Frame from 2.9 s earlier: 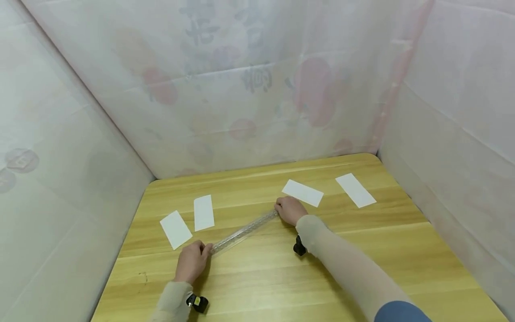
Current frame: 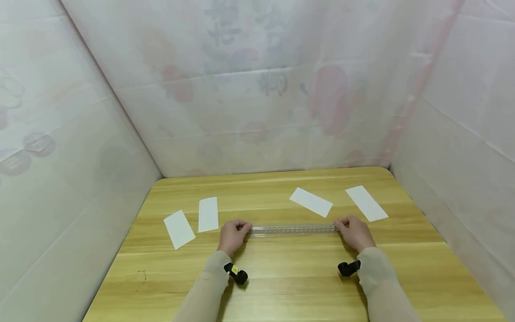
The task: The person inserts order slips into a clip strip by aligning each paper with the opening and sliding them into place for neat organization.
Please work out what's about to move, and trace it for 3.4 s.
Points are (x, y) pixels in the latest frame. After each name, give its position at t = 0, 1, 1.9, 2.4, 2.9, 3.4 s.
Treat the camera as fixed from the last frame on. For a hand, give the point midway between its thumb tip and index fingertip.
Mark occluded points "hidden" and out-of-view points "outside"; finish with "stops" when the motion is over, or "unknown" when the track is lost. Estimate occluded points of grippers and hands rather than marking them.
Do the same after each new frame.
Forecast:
right hand: (347, 226) (350, 223) (381, 213) (382, 213) (388, 209) (372, 196)

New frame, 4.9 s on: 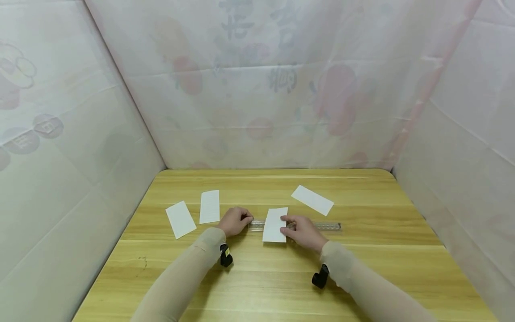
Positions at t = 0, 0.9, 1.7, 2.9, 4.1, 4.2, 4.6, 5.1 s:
white paper order slip: (275, 224) (268, 231) (266, 238) (262, 249) (260, 245) stops
right hand: (287, 226) (280, 235) (277, 243) (272, 250) (271, 244) (271, 244) (271, 243) (273, 240)

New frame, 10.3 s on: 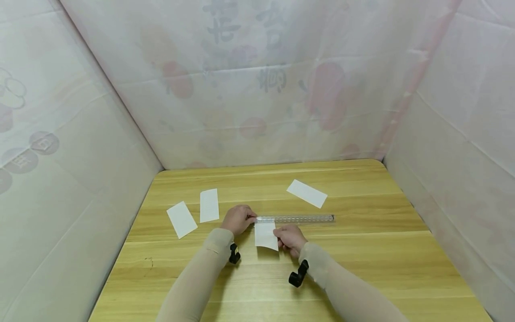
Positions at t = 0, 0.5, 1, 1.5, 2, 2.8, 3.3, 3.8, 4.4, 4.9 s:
white paper order slip: (266, 233) (267, 233) (267, 236) (268, 230) (270, 229) (272, 229) (275, 229) (278, 228) stops
right hand: (282, 236) (282, 236) (282, 234) (283, 232) (285, 231) (288, 232) (290, 231) (293, 231) (297, 229) (297, 230)

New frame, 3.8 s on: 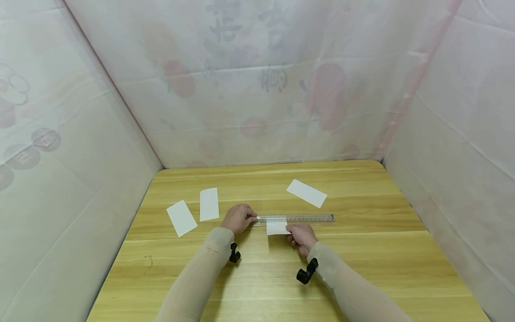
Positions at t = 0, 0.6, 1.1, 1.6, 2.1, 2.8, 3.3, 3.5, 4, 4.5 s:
white paper order slip: (278, 227) (280, 228) (281, 228) (284, 227) (285, 228) (285, 229) (285, 226) (286, 226) stops
right hand: (293, 230) (297, 229) (297, 230) (299, 229) (300, 229) (300, 231) (300, 230) (301, 230) stops

